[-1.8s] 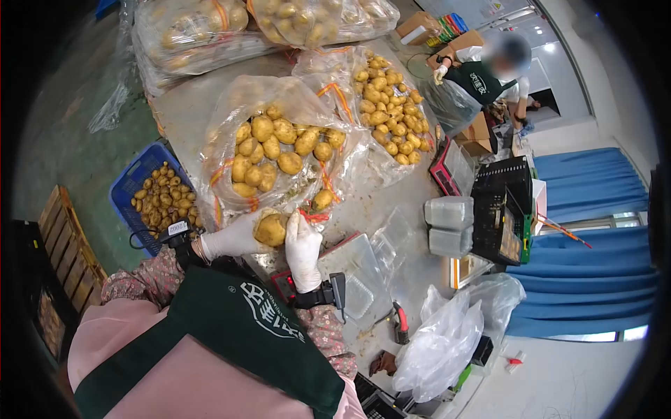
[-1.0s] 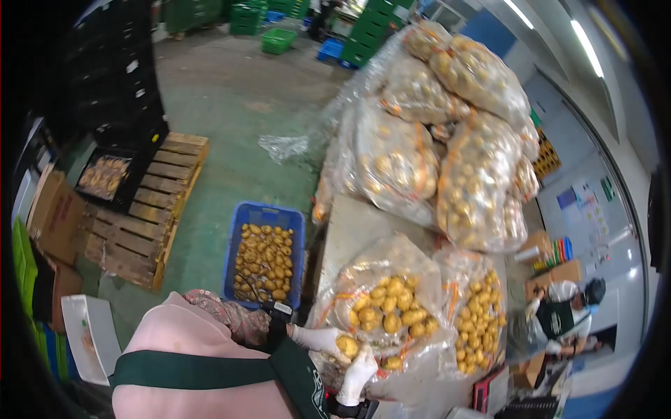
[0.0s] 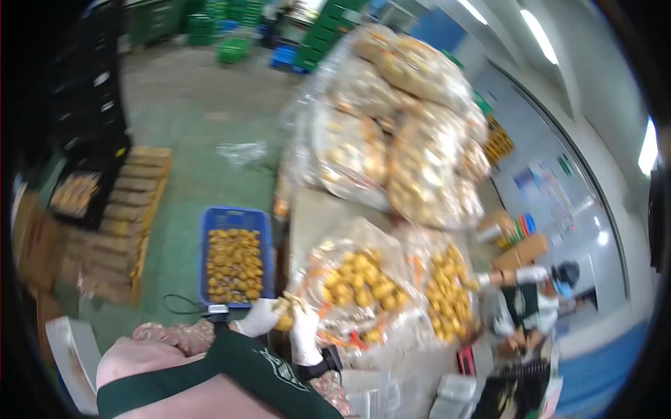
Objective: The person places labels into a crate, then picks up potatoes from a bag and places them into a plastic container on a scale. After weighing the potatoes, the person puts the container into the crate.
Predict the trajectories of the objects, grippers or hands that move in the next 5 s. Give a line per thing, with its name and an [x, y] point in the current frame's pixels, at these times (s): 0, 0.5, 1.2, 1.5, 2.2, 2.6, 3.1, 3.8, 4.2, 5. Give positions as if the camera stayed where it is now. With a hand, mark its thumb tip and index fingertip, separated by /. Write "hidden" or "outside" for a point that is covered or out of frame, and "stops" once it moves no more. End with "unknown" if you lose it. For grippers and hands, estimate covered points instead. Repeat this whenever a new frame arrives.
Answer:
plump yellow potato: [283, 317] [337, 336] [359, 403] [357, 401] [367, 406] stops
small round potato: hidden hidden [351, 290] [345, 290] [341, 344] [336, 371] [339, 373] [348, 360] [341, 391] outside
large brownish potato: [346, 297] [346, 297] [346, 297] [346, 297] [346, 297] [350, 295] [355, 321] [360, 348] [364, 377] [359, 402]
left hand: [285, 305]/[287, 310] [342, 333]/[352, 330] [344, 300]/[354, 291] [343, 298]/[349, 286] [355, 332]/[357, 335] [346, 306]/[355, 290] [358, 323]/[364, 320] [364, 355]/[376, 348] [369, 351]/[371, 354] [373, 331]/[379, 324]
right hand: [296, 305]/[289, 295] [352, 335]/[344, 324] [369, 396]/[370, 403] [376, 399]/[380, 403] [361, 341]/[348, 331] [349, 364]/[340, 357] [359, 365]/[349, 355] [348, 353]/[370, 355] [357, 379]/[378, 379] outside

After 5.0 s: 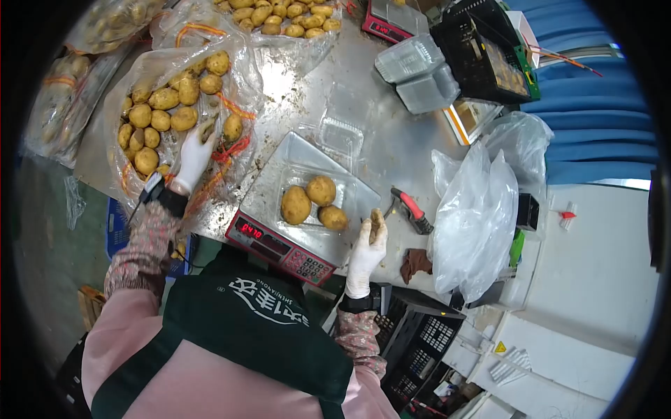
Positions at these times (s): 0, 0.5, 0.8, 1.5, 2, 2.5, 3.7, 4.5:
oval yellow potato: [233, 127] [227, 121] [227, 175] [205, 181] [181, 188] [222, 193] [292, 153] [290, 172]
left hand: [213, 133]/[211, 119] [237, 128]/[223, 124] [227, 190]/[230, 155] [163, 176]/[162, 154] [190, 209]/[176, 170] [200, 185]/[208, 172] [295, 175]/[293, 144] [290, 194]/[288, 162]
right hand: [365, 223]/[376, 212] [366, 238]/[368, 229] [302, 216]/[309, 197] [197, 199]/[216, 161] [198, 186]/[203, 170] [204, 205]/[219, 182] [342, 222]/[356, 208] [313, 196]/[343, 182]

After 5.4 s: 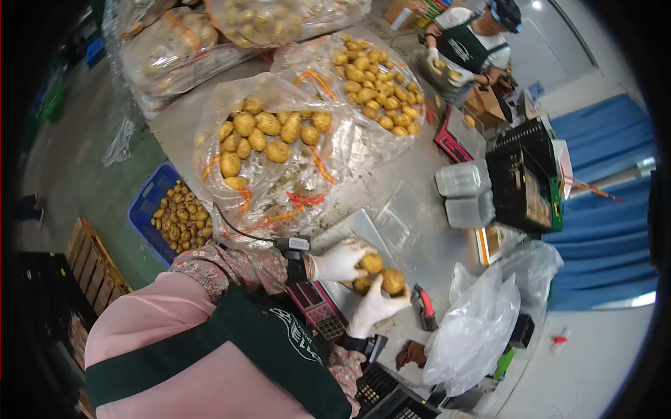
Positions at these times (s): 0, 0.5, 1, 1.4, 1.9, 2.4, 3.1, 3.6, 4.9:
plump yellow potato: [370, 263] [229, 219] [226, 161] stops
oval yellow potato: [392, 281] [371, 282] stops
long yellow potato: [236, 182] [236, 182] [237, 183] [239, 183] [241, 184] [270, 213] [401, 283] [392, 287] [385, 253]
left hand: [367, 274]/[374, 253] [228, 211]/[234, 206] [233, 183]/[234, 176] [230, 191]/[230, 182] [221, 179]/[234, 162] [264, 206]/[273, 194] [335, 229]/[343, 224] [373, 270]/[396, 256] [383, 262]/[395, 241]
right hand: [381, 277]/[404, 284] [297, 258]/[305, 242] [274, 239]/[276, 228] [283, 242]/[285, 234] [267, 223]/[272, 209] [265, 230]/[288, 206] [396, 281]/[410, 281] [399, 289]/[399, 288] [403, 272]/[405, 264]

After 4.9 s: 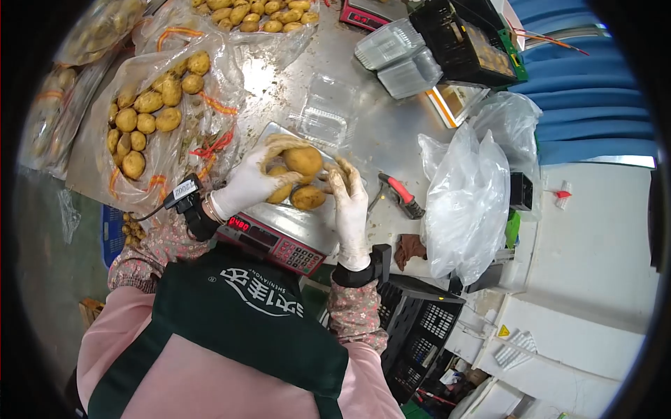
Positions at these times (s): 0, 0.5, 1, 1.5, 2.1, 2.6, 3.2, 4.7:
clear plastic clamshell container: [299, 186] [299, 186] [299, 183] [301, 181] [298, 179] [294, 185] [382, 282] hidden
clear plastic clamshell container: [323, 123] [323, 123] [323, 123] [323, 123] [323, 123] [323, 123] [323, 123] [336, 114]
small round potato: hidden [333, 173] [325, 174] [327, 175] [327, 175] [329, 194] [417, 294] hidden
large brownish potato: [278, 189] [278, 189] [278, 189] [278, 189] [278, 189] [282, 188] [385, 307] hidden
oval yellow potato: [307, 197] [307, 197] [307, 197] [307, 197] [307, 197] [315, 215] [404, 326] hidden
long yellow potato: [303, 160] [300, 168] [300, 168] [300, 167] [300, 167] [304, 176] [407, 271] hidden
left hand: [297, 174]/[299, 143] [296, 180]/[302, 154] [288, 165]/[294, 143] [270, 183]/[275, 153] [258, 194]/[258, 187] [241, 167]/[251, 168] [412, 240]/[411, 235] [335, 118]/[333, 114]
right hand: [333, 174]/[336, 162] [329, 178]/[349, 162] [336, 179]/[339, 165] [348, 211]/[335, 209] [328, 217]/[327, 211] [326, 234]/[326, 230] [408, 315]/[409, 303] [416, 334]/[414, 333]

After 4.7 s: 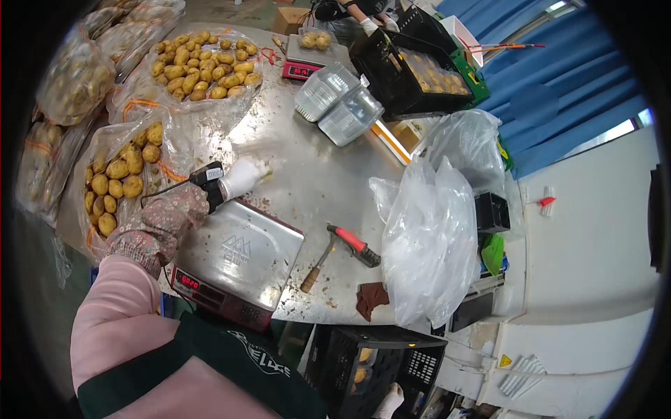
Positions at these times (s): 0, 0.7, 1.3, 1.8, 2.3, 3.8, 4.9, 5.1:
clear plastic clamshell container: [268, 173] [252, 242] [209, 252] stops
small yellow potato: hidden hidden hidden hidden hidden [71, 267] [85, 257] [99, 258]
left hand: [265, 177]/[263, 173] [233, 268]/[236, 263] [82, 231]/[67, 227] [109, 254]/[109, 255] [120, 258]/[124, 258] [77, 259]/[84, 247] [105, 261]/[112, 245] [109, 254]/[119, 246]
right hand: [395, 383]/[393, 382] [396, 342]/[394, 336] [218, 280]/[216, 274] [107, 271]/[110, 267] [102, 218]/[106, 210] [80, 267]/[80, 252] [92, 262]/[89, 241] [101, 258]/[104, 249]

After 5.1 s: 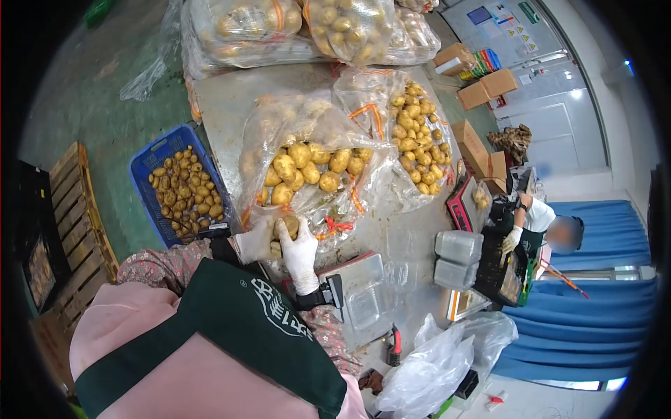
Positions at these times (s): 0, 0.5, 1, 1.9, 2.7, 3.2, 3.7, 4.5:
plump yellow potato: [284, 167] [284, 167] [287, 172] [299, 218] [321, 228] [308, 235] [385, 295] [396, 348]
small yellow potato: [288, 226] [317, 246] [365, 299] stops
left hand: [279, 217]/[295, 223] [312, 246]/[318, 248] [283, 180]/[288, 159] [262, 171]/[267, 168] [279, 179]/[279, 167] [300, 210]/[306, 204] [209, 138]/[214, 131] [160, 136]/[165, 127]
right hand: [283, 223]/[290, 218] [329, 235]/[325, 234] [362, 293]/[369, 298] [306, 219]/[294, 207] [334, 235]/[312, 218] [318, 235]/[296, 223] [387, 304]/[382, 290] [388, 361]/[393, 336]

